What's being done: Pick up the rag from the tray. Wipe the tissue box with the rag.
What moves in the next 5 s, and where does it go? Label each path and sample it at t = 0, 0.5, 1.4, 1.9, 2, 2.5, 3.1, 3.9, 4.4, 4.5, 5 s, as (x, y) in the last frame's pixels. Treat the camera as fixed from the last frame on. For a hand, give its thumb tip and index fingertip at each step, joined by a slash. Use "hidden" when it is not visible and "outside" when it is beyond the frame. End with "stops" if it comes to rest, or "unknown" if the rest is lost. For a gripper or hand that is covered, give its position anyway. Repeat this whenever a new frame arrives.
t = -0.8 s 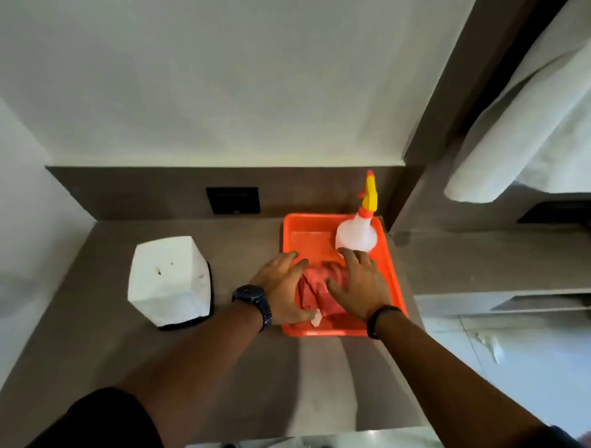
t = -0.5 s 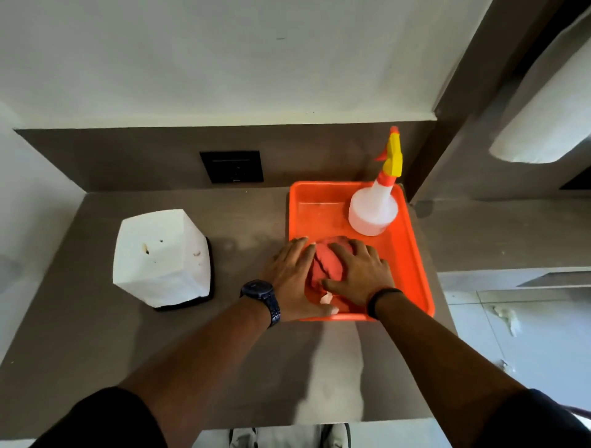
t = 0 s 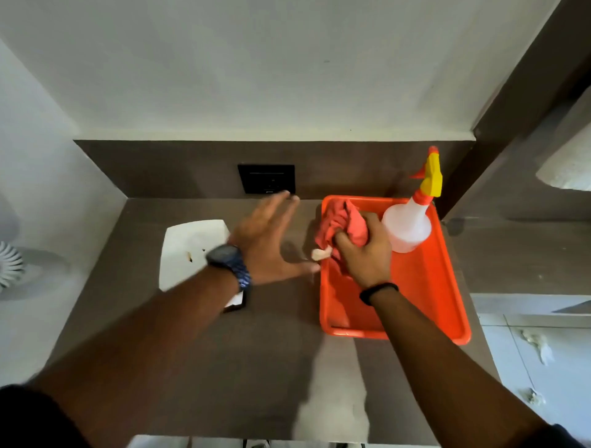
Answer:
red rag: (340, 225) (238, 255) (235, 245) (230, 237) (236, 256) (234, 263) (223, 257) (234, 257) (236, 262) (236, 281) (169, 241)
left hand: (319, 270)/(296, 197) (209, 297)/(211, 212) (212, 295)/(214, 217) (212, 295)/(214, 218) (211, 296)/(213, 216) (212, 296)/(215, 213) (212, 294)/(216, 214) (211, 296)/(215, 213) (210, 295)/(214, 212) (211, 295)/(215, 212) (185, 298)/(169, 207)
right hand: (337, 238)/(348, 222) (233, 247)/(231, 241) (227, 229)/(220, 235) (228, 225)/(224, 224) (232, 239)/(228, 237) (231, 244)/(226, 246) (220, 238)/(218, 237) (230, 238)/(223, 242) (233, 245)/(228, 248) (237, 261)/(233, 259) (172, 234)/(179, 214)

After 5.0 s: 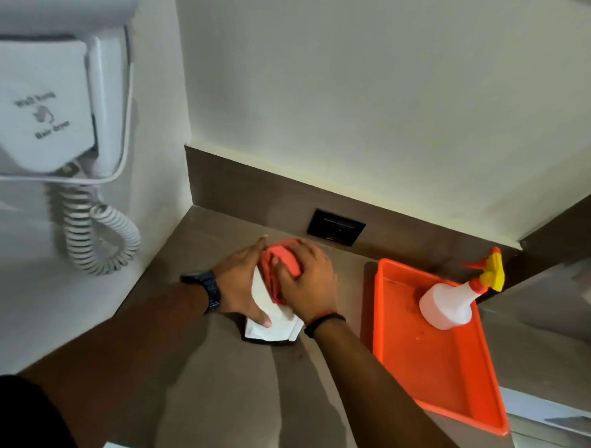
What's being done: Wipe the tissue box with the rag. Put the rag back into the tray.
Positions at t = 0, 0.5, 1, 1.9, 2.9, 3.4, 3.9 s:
red rag: (280, 268) (285, 279) (290, 283) (290, 288) (291, 284) (418, 293) (414, 348)
left hand: (272, 325)/(267, 233) (277, 324)/(277, 222) (278, 323)/(279, 223) (277, 323)/(278, 230) (276, 322)/(279, 233) (289, 326)/(295, 237) (404, 388)/(405, 300)
right hand: (277, 261)/(283, 243) (278, 288)/(283, 264) (284, 289)/(285, 268) (285, 291)/(285, 274) (286, 288)/(282, 271) (419, 284)/(414, 286) (394, 334)/(396, 321)

